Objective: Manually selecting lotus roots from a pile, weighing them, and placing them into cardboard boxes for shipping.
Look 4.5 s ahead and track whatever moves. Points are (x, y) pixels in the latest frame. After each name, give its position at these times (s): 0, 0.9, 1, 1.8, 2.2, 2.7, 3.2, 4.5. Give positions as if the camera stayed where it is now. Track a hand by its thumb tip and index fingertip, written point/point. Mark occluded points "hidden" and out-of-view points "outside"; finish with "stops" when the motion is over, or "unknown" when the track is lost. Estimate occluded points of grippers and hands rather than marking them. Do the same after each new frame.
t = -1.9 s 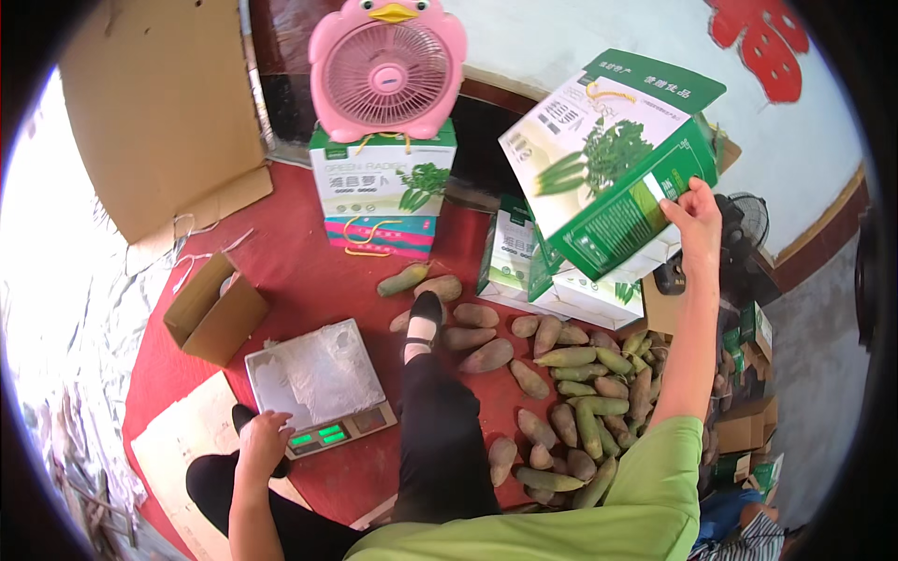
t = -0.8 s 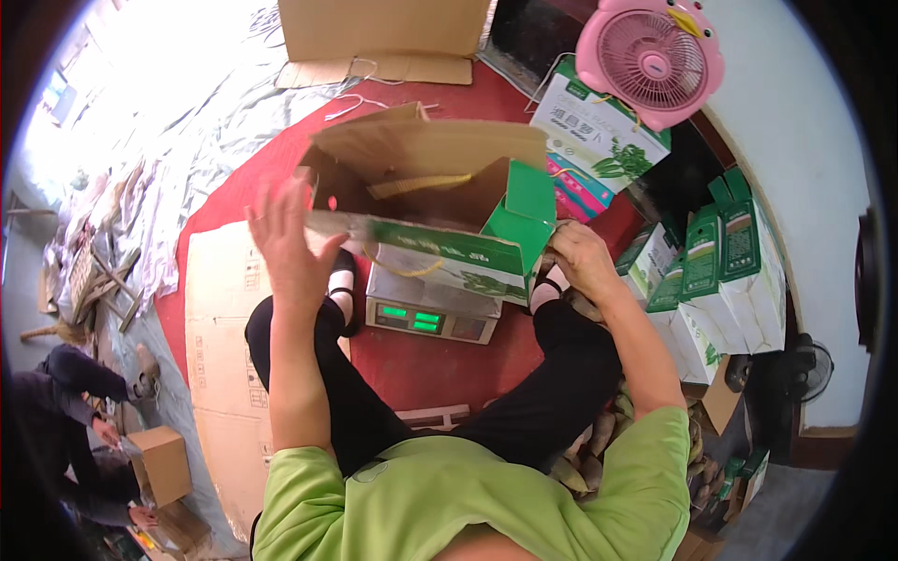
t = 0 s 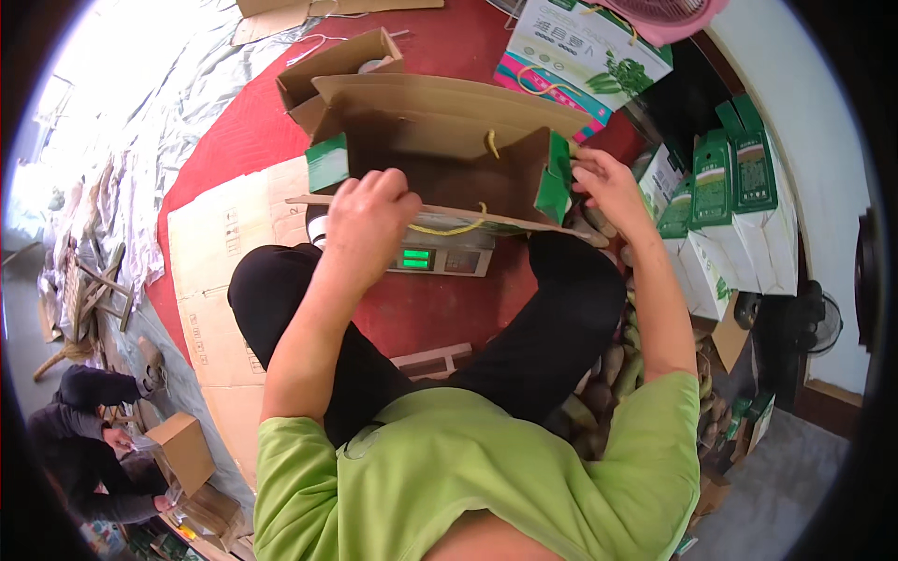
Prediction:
green and white gift box: (443, 157) (455, 170) (458, 169) (459, 163) (438, 165) (429, 166) (427, 166) (457, 180)
plump pinkish-brown root: (598, 361) (598, 361) (598, 361) (594, 335) (592, 324) (584, 176) (436, 199) hidden
left hand: (404, 212)/(408, 204) (375, 203)/(377, 196) (375, 203)/(378, 195) (383, 211)/(391, 205) (381, 211)/(388, 206) (375, 215)/(383, 213) (378, 219)/(388, 216) (364, 217)/(366, 207)
right hand: (576, 175)/(574, 159) (580, 294)/(583, 286) (559, 321)/(564, 315) (530, 359)/(533, 356) (586, 330)/(607, 312) (645, 190)/(668, 134) (473, 198)/(447, 189) (577, 325)/(583, 315)

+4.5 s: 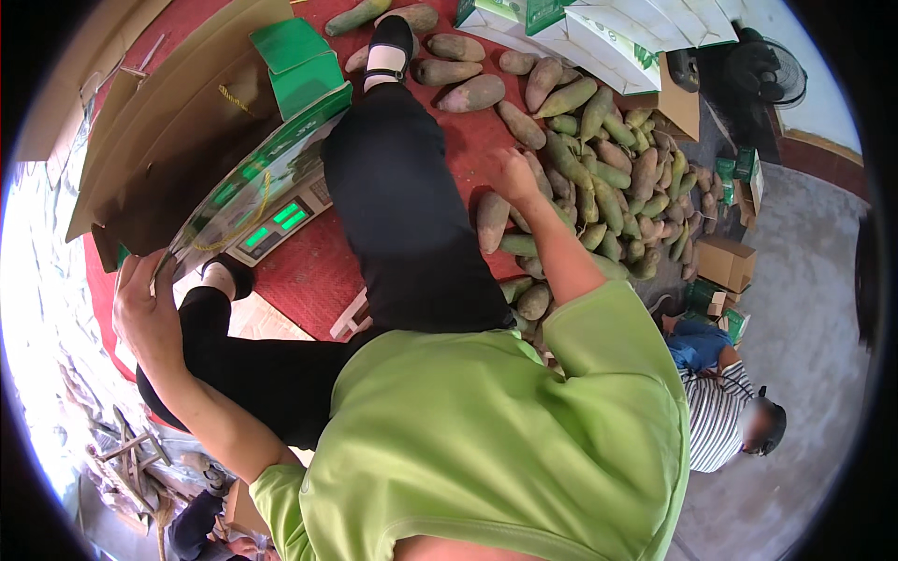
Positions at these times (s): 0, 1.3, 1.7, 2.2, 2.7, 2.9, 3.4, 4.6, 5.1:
green and white gift box: (217, 147) (180, 180) (181, 176) (175, 178) (195, 169) (211, 164) (221, 146) (191, 164) (168, 186)
tapered green root: hidden (507, 94) outside (219, 168) (251, 139) stops
stout brown root: (491, 220) (491, 220) (491, 220) (491, 220) (491, 220) (491, 220) (491, 220) (493, 138) (209, 20)
left hand: (165, 266)/(162, 254) (180, 271)/(180, 255) (183, 273)/(186, 253) (184, 275)/(187, 255) (173, 281)/(176, 254) (174, 271)/(175, 251) (166, 263)/(162, 250) (187, 272)/(180, 258) (184, 266)/(181, 255)
right hand: (491, 169)/(492, 154) (508, 134)/(515, 102) (296, 64)/outside (251, 161)/(221, 141) (199, 117)/(181, 97) (359, 36)/(349, 14) (503, 203)/(503, 193) (479, 155)/(501, 129) (259, 65)/outside

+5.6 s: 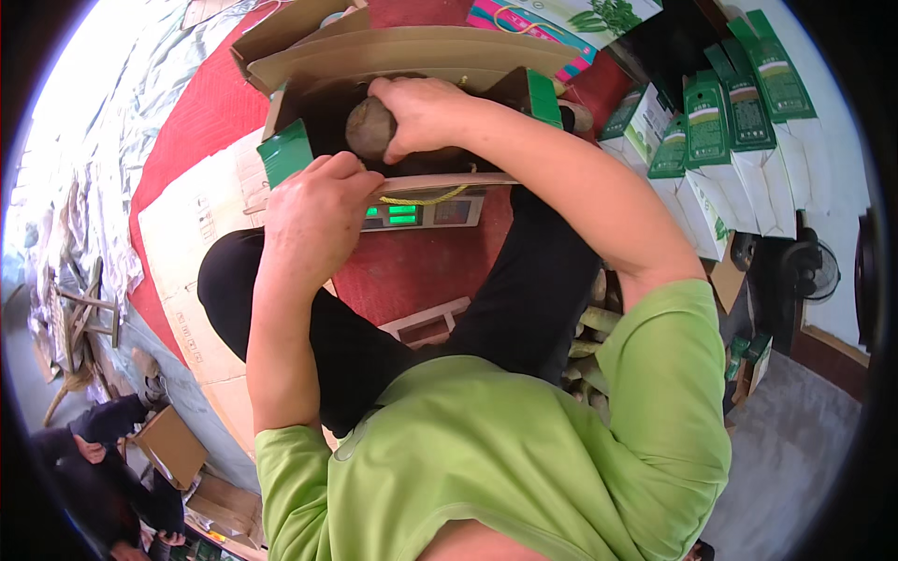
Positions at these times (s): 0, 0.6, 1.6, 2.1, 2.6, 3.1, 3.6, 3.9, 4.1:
green and white gift box: (414, 119) (443, 132) (447, 116) (441, 118) (432, 121) (417, 128) (411, 133) (432, 136) (435, 136)
stout brown root: (372, 128) (389, 138) stops
long green root: (587, 341) (587, 341) (541, 342) (568, 303) (600, 252) (648, 45) (455, 134) stops
left hand: (369, 193)/(376, 179) (367, 182)/(374, 168) (356, 180)/(358, 164) (365, 193)/(369, 175) (375, 198)/(376, 179) (383, 189)/(379, 170) (382, 185)/(377, 166) (367, 175)/(370, 149) (373, 175)/(370, 149)
right hand: (394, 154)/(378, 98) (611, 137)/(605, 108) (543, 342)/(544, 334) (551, 348)/(553, 339) (579, 272)/(592, 248) (666, 83)/(669, 35) (485, 98)/(479, 42) (625, 167)/(624, 152) (585, 249)/(586, 240)

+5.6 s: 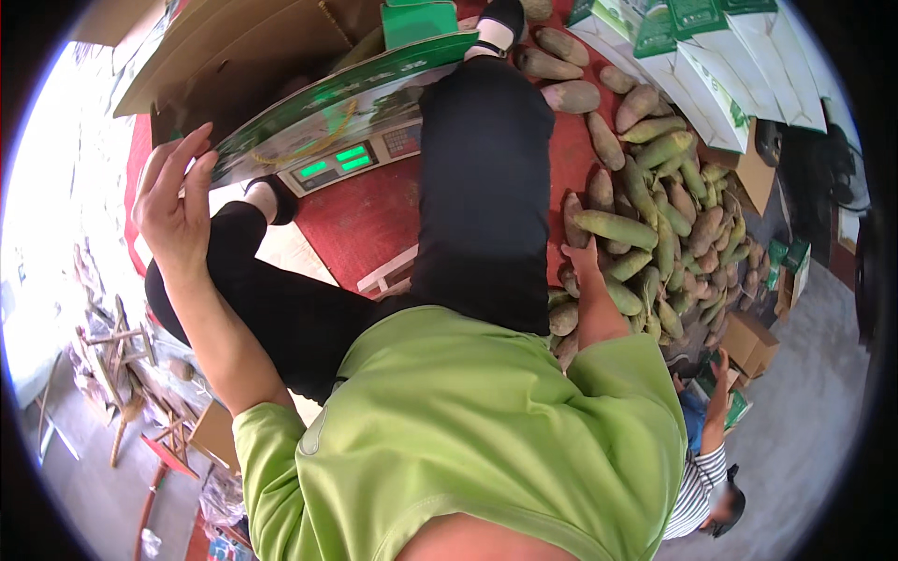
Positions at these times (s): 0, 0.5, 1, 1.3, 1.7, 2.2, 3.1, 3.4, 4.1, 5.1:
green and white gift box: (295, 84) (278, 94) (277, 70) (255, 62) (227, 89) (216, 109) (73, 319) (142, 203) (143, 192) (151, 182)
slender brown root: (574, 220) (561, 224) (569, 212) (574, 204) (586, 186) outside (69, 319) stops
left hand: (208, 147)/(205, 129) (202, 155)/(197, 136) (230, 179)/(203, 162) (245, 175)/(211, 161) (224, 165)/(202, 158) (207, 157)/(192, 154) (169, 459)/(173, 432) (199, 504)/(216, 472) outside/(252, 527) (66, 444)/(80, 407)
right hand: (561, 244)/(589, 234) (556, 237)/(575, 236) (544, 236)/(562, 239) (548, 221)/(557, 230) (560, 193)/(557, 192) outside (261, 33)/(267, 0) outside outside outside

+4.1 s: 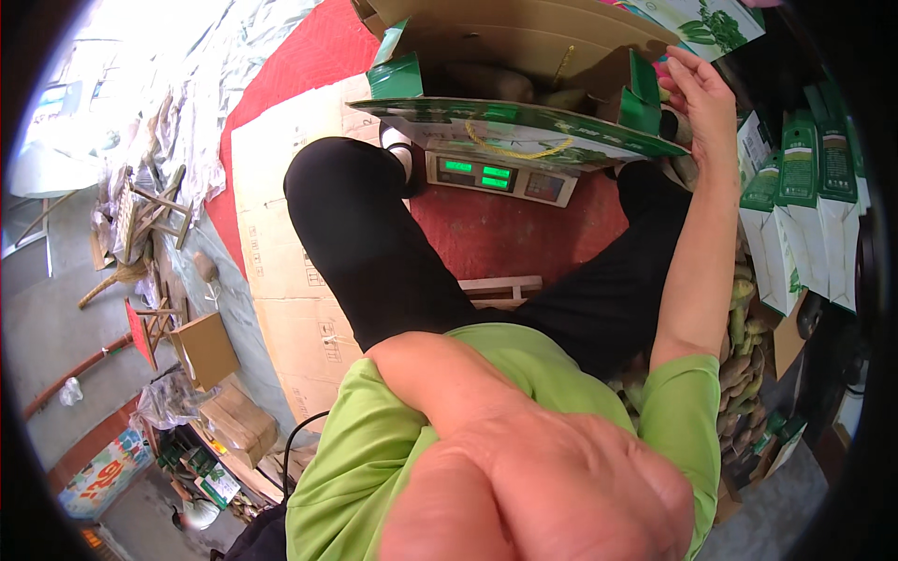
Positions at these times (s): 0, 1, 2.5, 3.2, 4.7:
green and white gift box: (516, 87) (529, 89) (207, 80) (194, 184) (350, 341)
left hand: (593, 426)/(657, 364) (211, 179)/(364, 157) (410, 76)/(414, 72) (175, 262)/(172, 256) (285, 370)/(286, 361)
right hand: (672, 60)/(668, 51) (670, 62)/(667, 55) outside (214, 89)/(219, 73) (382, 133)/(379, 115)

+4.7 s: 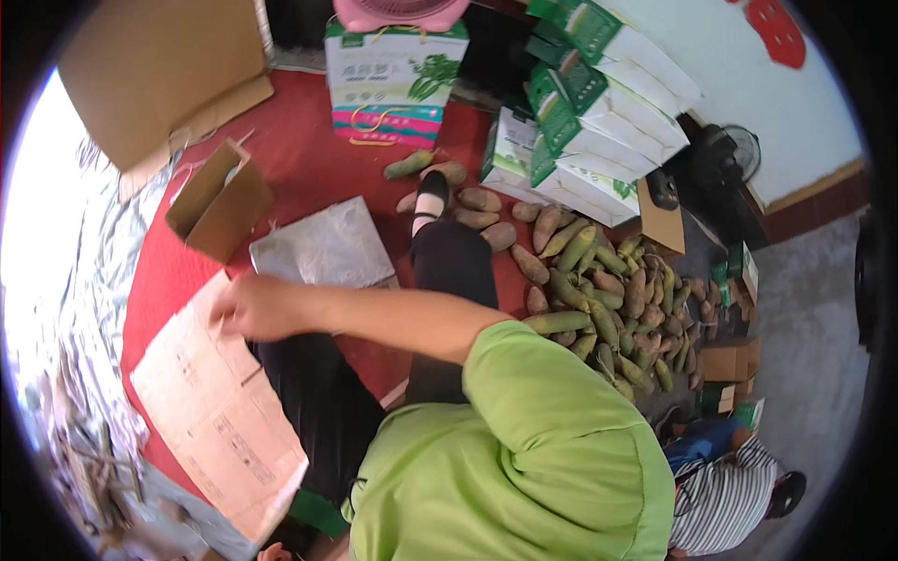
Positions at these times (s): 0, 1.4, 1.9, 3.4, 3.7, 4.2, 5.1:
green and white gift box: (629, 59) (629, 59) (611, 56) (474, 41) (274, 183) (289, 198) (331, 217)
left hand: outside/(280, 555) (297, 297)/(298, 292) (302, 293)/(303, 289) (255, 296)/(219, 247) (220, 310)/(216, 299) (237, 272)/(236, 267) (234, 292)/(234, 284)
right hand: (216, 343)/(209, 331) (540, 23)/(558, 23) (539, 14)/(567, 20) (596, 64)/(596, 53) (349, 133)/(342, 136) (397, 148)/(389, 148) (451, 329)/(454, 319)

